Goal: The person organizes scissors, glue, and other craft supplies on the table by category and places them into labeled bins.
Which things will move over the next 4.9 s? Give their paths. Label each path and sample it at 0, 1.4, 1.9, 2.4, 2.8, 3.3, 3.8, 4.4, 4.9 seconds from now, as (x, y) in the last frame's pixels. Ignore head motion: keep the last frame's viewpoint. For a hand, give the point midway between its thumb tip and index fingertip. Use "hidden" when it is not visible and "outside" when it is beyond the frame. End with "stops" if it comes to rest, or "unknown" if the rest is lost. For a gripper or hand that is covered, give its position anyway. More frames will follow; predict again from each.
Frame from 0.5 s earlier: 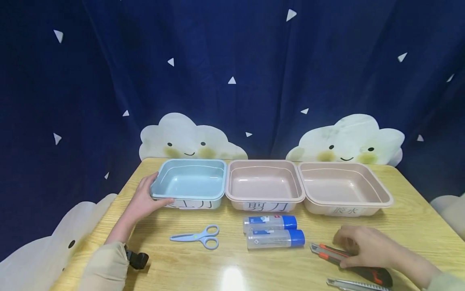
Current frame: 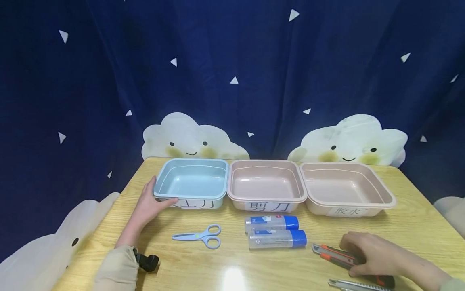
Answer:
black and orange utility knife: (352, 264) (310, 221) (282, 197) (252, 185) (236, 180) (219, 178) (203, 175) (192, 179) (196, 185)
right hand: (346, 262) (312, 223) (287, 200) (258, 185) (240, 181) (224, 177) (209, 175) (198, 179) (201, 186)

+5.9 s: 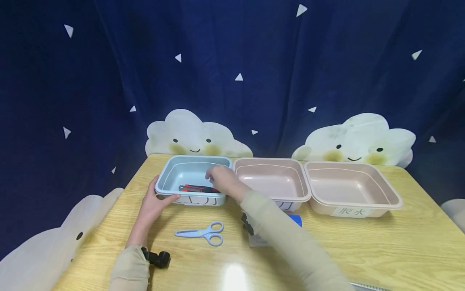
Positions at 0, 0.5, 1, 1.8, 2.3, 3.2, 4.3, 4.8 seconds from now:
silver utility knife: (364, 287) (364, 287) (364, 287) (364, 287) (364, 287) (363, 290) (324, 236) (295, 213)
right hand: (212, 178) (233, 182) (269, 197) (328, 239) (353, 277) outside (337, 235) (308, 211)

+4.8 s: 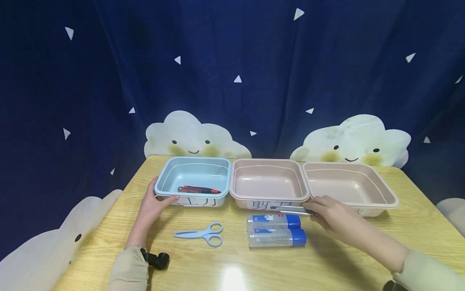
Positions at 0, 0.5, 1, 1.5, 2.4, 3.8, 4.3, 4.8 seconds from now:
silver utility knife: (295, 210) (273, 197) (255, 188) (233, 180) (208, 175) (205, 184) stops
right hand: (307, 211) (286, 198) (266, 189) (243, 179) (216, 176) (213, 178) (210, 188) (207, 216)

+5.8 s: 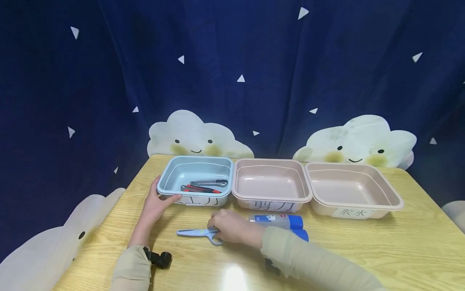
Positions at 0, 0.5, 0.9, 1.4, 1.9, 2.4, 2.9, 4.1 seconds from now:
light blue scissors: (204, 233) (206, 227) (218, 211) (241, 189) (259, 179) (266, 180) (268, 186) (268, 189)
right hand: (214, 233) (217, 227) (229, 210) (252, 188) (267, 180) (275, 179) (277, 185) (279, 183)

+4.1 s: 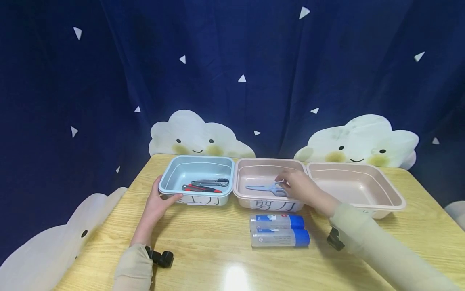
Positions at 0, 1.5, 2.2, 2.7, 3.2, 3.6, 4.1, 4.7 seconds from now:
clear glue bottle with blue cap: (280, 238) (277, 238) (278, 237) (292, 229) (314, 213) (336, 191) (340, 183) (341, 184)
right hand: (280, 183) (272, 240) (273, 236) (288, 227) (311, 211) (334, 192) (337, 183) (337, 182)

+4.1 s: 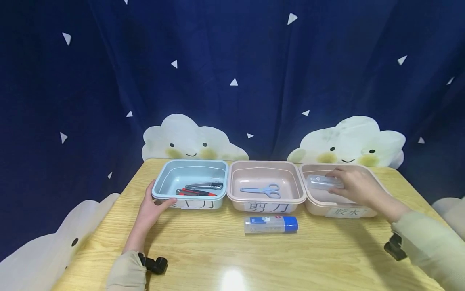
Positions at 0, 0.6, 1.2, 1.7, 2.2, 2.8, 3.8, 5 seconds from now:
clear glue bottle with blue cap: (271, 225) (271, 225) (271, 225) (271, 225) (271, 225) (271, 225) (268, 224) (285, 227)
right hand: (329, 183) (329, 182) (322, 182) (321, 184) (321, 179) (299, 203) (265, 225) (285, 224)

